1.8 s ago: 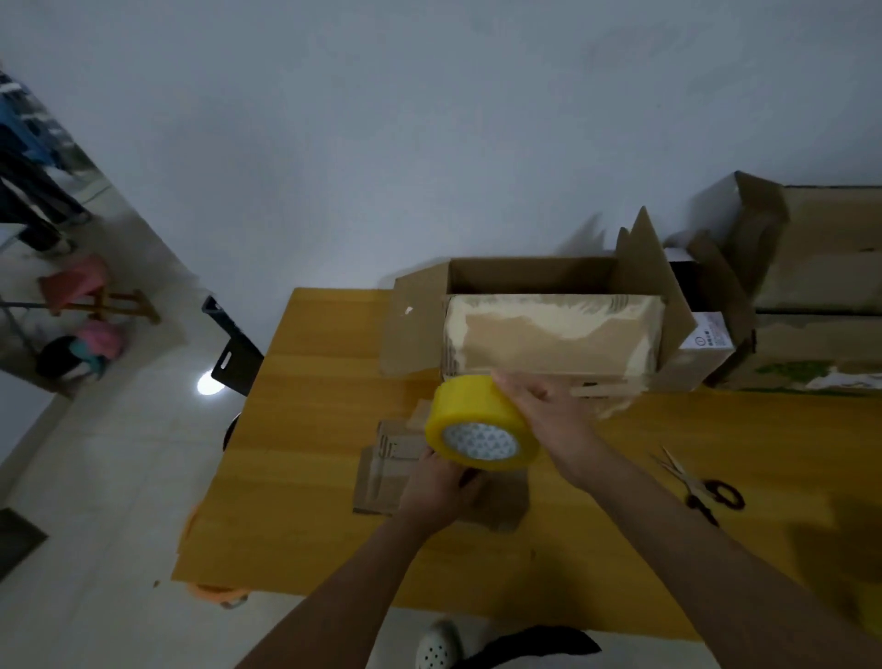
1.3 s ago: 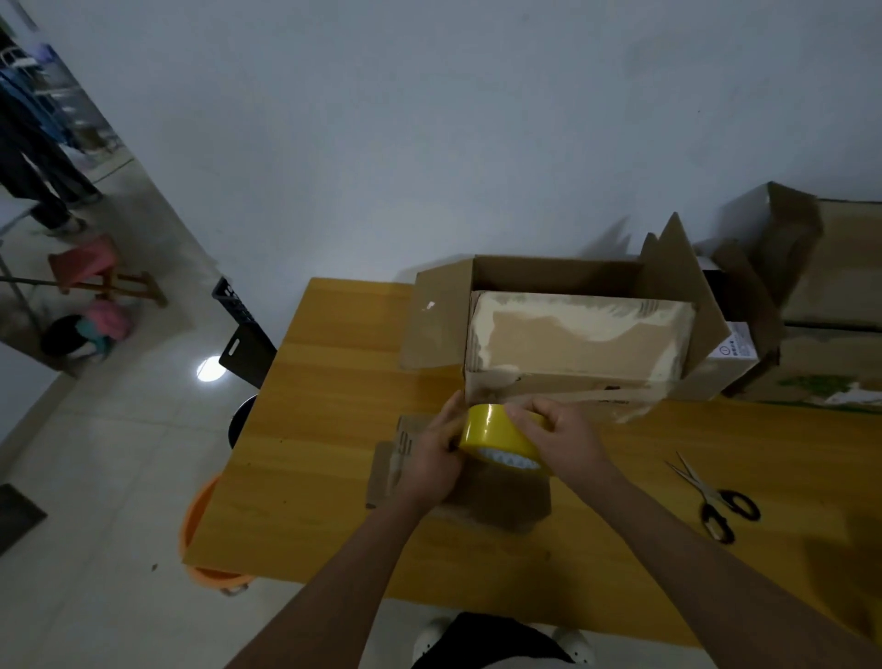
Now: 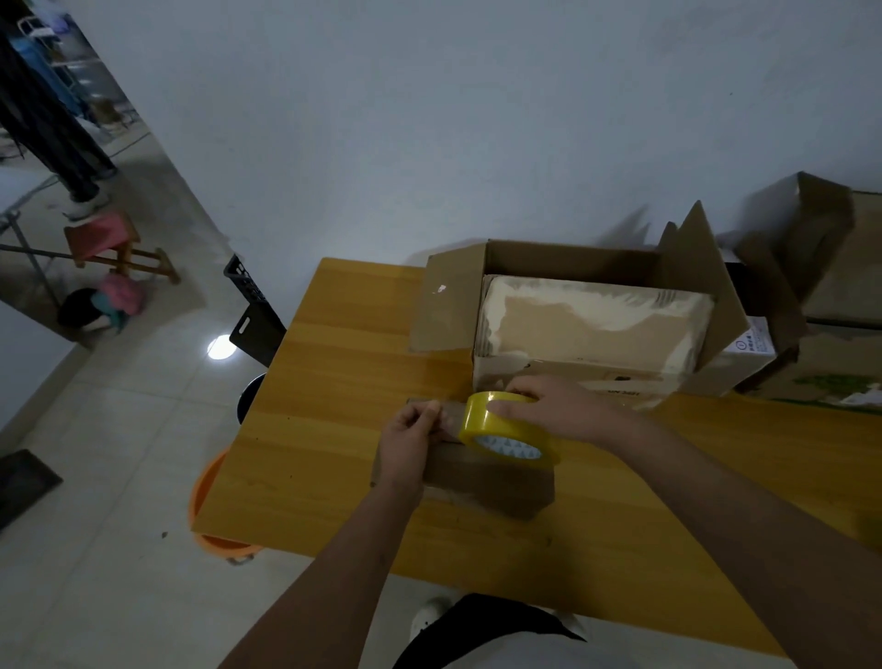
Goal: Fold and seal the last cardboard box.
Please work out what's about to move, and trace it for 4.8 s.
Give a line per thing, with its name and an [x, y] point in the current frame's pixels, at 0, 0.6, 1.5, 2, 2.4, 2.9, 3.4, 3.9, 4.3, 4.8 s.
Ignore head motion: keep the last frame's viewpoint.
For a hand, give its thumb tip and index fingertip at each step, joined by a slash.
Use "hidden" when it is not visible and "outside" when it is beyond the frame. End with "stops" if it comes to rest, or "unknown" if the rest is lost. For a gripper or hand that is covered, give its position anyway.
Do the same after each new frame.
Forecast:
small brown cardboard box: [466, 462] [466, 462] [466, 462] [469, 464] [486, 468] [480, 453] [490, 453] [478, 456] [475, 448] [466, 441]
yellow tape roll: [504, 426] [460, 433] [454, 431] [458, 430] [465, 433] [581, 442] [608, 468] [586, 500] [574, 512] [547, 518]
left hand: [436, 405]/[445, 421] [355, 429]/[366, 441] [388, 436]/[391, 439] [437, 493]/[406, 401] [432, 495]/[427, 398] [430, 492]/[428, 394] [435, 492]/[433, 395] [415, 480]/[437, 386] [485, 515]/[523, 420] [467, 492]/[490, 416]
right hand: [488, 399]/[495, 399] [414, 413]/[450, 411] [411, 414]/[454, 414] [413, 411]/[453, 412] [445, 402]/[459, 414] [537, 422]/[563, 425] [562, 442]/[607, 455] [544, 466]/[581, 488] [538, 473]/[565, 500] [521, 483]/[537, 493]

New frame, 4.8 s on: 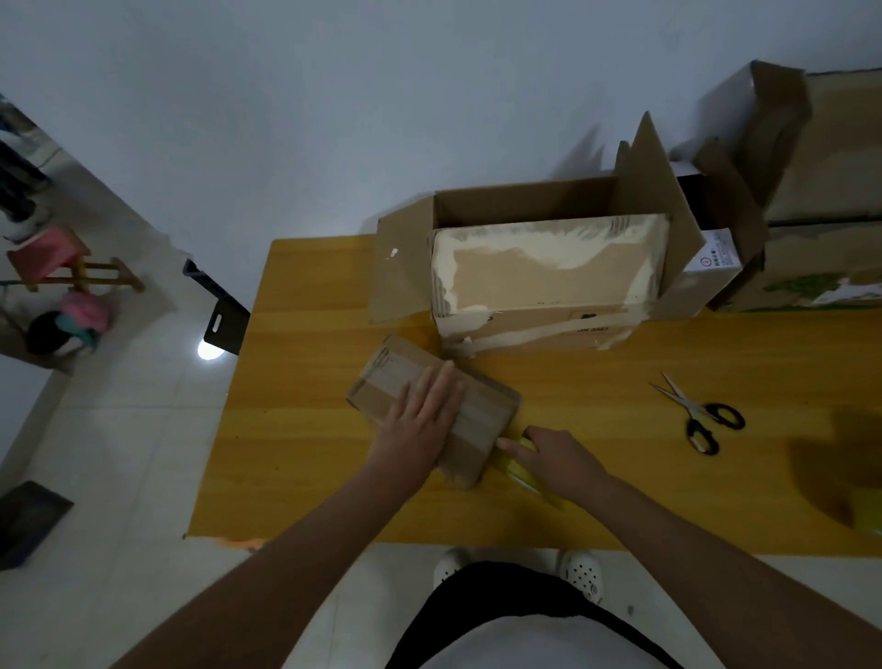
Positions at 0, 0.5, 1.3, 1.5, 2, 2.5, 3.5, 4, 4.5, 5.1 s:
small brown cardboard box: [434, 408] [431, 395] [436, 395] [438, 395] [420, 392] [421, 407] [419, 409] [425, 403] stops
yellow tape roll: [528, 468] [534, 469] [534, 469] [534, 469] [534, 469] [527, 470] [550, 502] stops
black-handled scissors: [695, 411] [695, 411] [707, 412] [649, 400] [490, 412] [472, 418] [468, 419] [581, 401] [541, 432] [543, 438]
left hand: [447, 456]/[456, 378] [489, 430]/[452, 400] [477, 425]/[449, 400] [471, 423]/[452, 396] [453, 432]/[452, 411] [516, 450]/[478, 450] [519, 463]/[516, 468] [511, 466]/[514, 468] [513, 468]/[515, 465] [515, 465]/[508, 459]
right hand: [498, 439]/[518, 444] [565, 419]/[563, 425] [691, 433]/[711, 418] [643, 418]/[636, 390] [503, 425]/[474, 403] [486, 421]/[447, 397] [476, 415]/[434, 392] [572, 413]/[549, 406] [547, 443]/[526, 435] [551, 445]/[530, 439]

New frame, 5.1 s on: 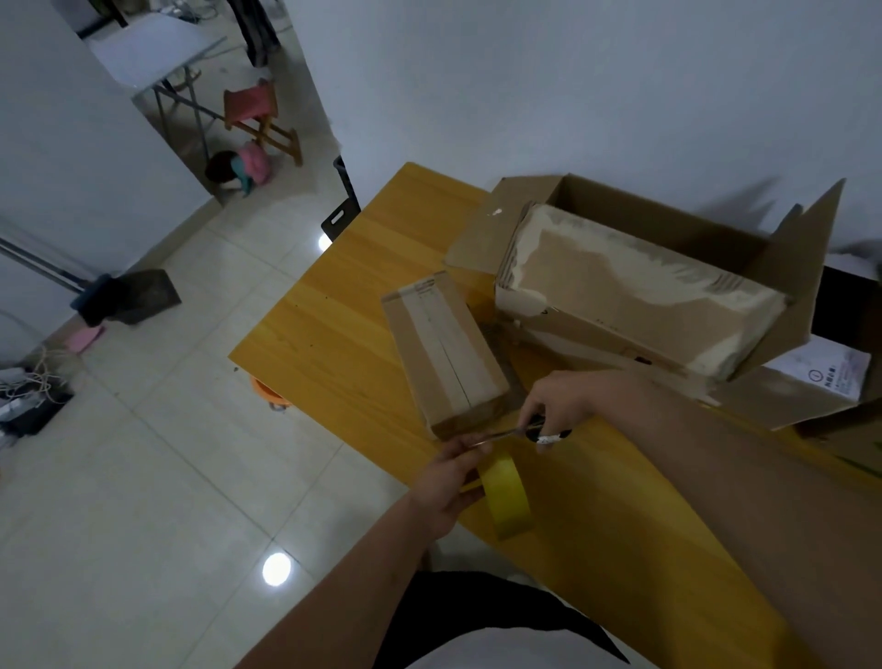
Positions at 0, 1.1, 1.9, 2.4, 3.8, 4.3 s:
yellow tape roll: [504, 494] [506, 519] [543, 463] [550, 484] [533, 487] [533, 487]
black-handled scissors: [521, 432] [546, 447] [554, 425] [547, 433] [638, 489] [633, 492]
left hand: [493, 450]/[491, 442] [496, 462]/[497, 466] [487, 472]/[487, 449] [495, 491]/[491, 491] [486, 381]/[496, 359] [485, 389]/[498, 362]
right hand: [531, 450]/[519, 436] [555, 467]/[557, 450] [565, 429]/[548, 411] [563, 439]/[544, 424] [639, 467]/[625, 455] [502, 427]/[487, 437]

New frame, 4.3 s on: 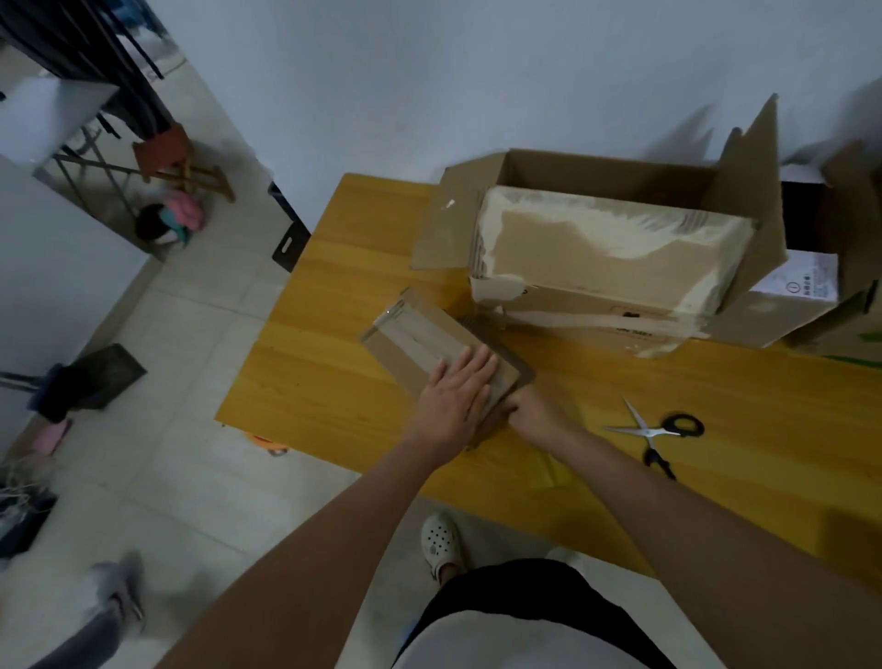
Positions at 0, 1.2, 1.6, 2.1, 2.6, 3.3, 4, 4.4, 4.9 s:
small brown cardboard box: [438, 359] [437, 350] [435, 357] [435, 357] [435, 357] [435, 357] [435, 357] [419, 347] [412, 344]
yellow tape roll: [551, 469] [551, 469] [571, 462] [585, 472] [579, 424] [532, 413] [525, 431] [490, 436] [491, 440]
left hand: [486, 384]/[491, 353] [470, 421]/[467, 354] [501, 461]/[505, 474] [549, 470]/[555, 469] [497, 396]/[485, 386] [358, 419]/[333, 417] [394, 406]/[342, 399] [363, 382]/[312, 375] [378, 405]/[374, 371]
right hand: [511, 416]/[499, 430] [525, 437]/[549, 456] [532, 451]/[551, 445] [578, 449]/[595, 466] [576, 406]/[587, 424] [493, 402]/[529, 398] [471, 404]/[529, 414] [432, 403]/[491, 426] [429, 403]/[490, 421]

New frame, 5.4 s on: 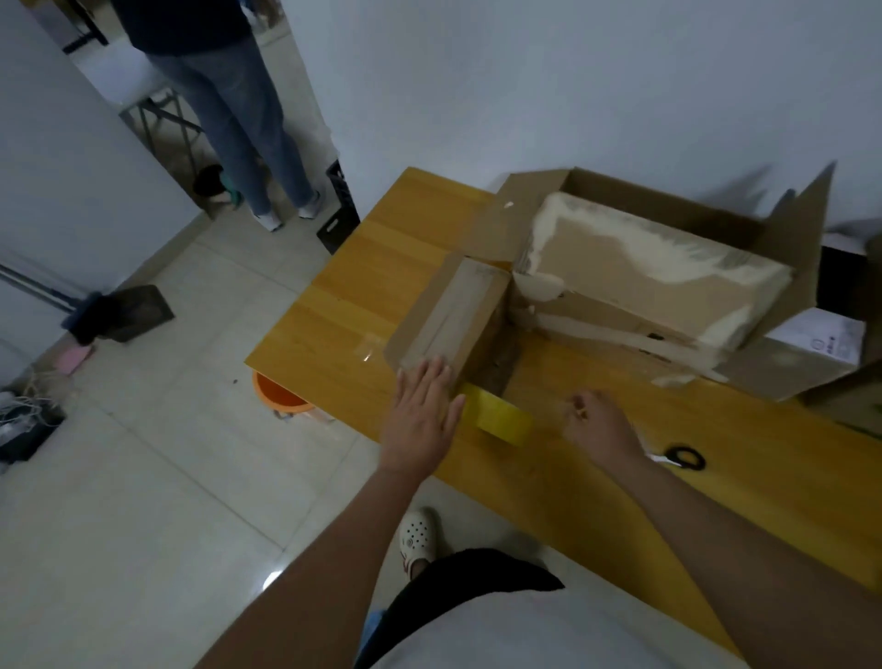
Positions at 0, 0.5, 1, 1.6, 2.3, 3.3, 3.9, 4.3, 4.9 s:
yellow tape roll: [496, 414] [496, 414] [496, 414] [496, 414] [496, 414] [530, 437] [535, 439] [534, 440] [545, 469]
black-handled scissors: [666, 459] [668, 465] [643, 459] [587, 389] [433, 355] [430, 349] [526, 370] [505, 380] [508, 382]
left hand: [461, 396]/[448, 366] [462, 393]/[447, 367] [462, 394]/[449, 369] [459, 396]/[450, 370] [443, 405]/[438, 415] [503, 419]/[497, 418] [512, 417]/[502, 414] [510, 416]/[503, 411] [518, 435]/[515, 439]
right hand: [567, 406]/[567, 397] [650, 491]/[657, 466] [643, 483]/[648, 452] [592, 410]/[577, 382] [457, 377]/[433, 350] [448, 368]/[426, 342] [546, 377]/[528, 372] [531, 371]/[512, 384] [521, 384]/[502, 379]

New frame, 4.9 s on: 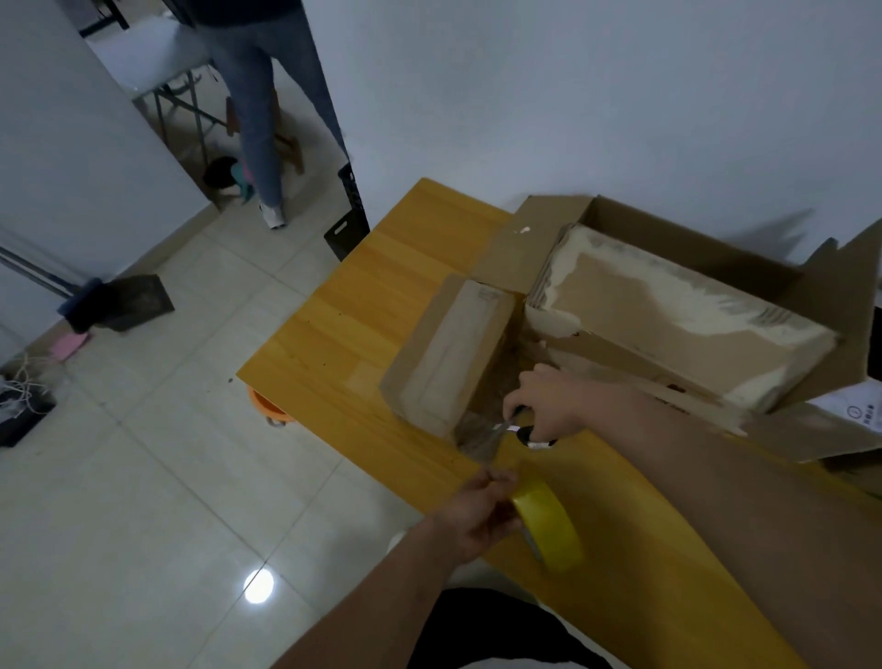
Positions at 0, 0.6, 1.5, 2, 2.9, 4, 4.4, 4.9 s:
yellow tape roll: [546, 521] [564, 528] [541, 504] stops
black-handled scissors: [513, 428] [531, 437] [536, 451] [552, 463] [633, 522] stops
left hand: [519, 480]/[515, 485] [519, 488]/[518, 496] [478, 490]/[482, 477] [469, 377]/[484, 356] [460, 376]/[477, 355] [463, 443]/[467, 371] [465, 438]/[469, 371] [465, 433]/[471, 368]
right hand: [526, 428]/[506, 419] [548, 454]/[539, 438] [554, 467]/[538, 448] [571, 487]/[549, 460] [506, 465]/[497, 467] [511, 428]/[510, 434] [506, 421]/[502, 431] [494, 408]/[496, 416]

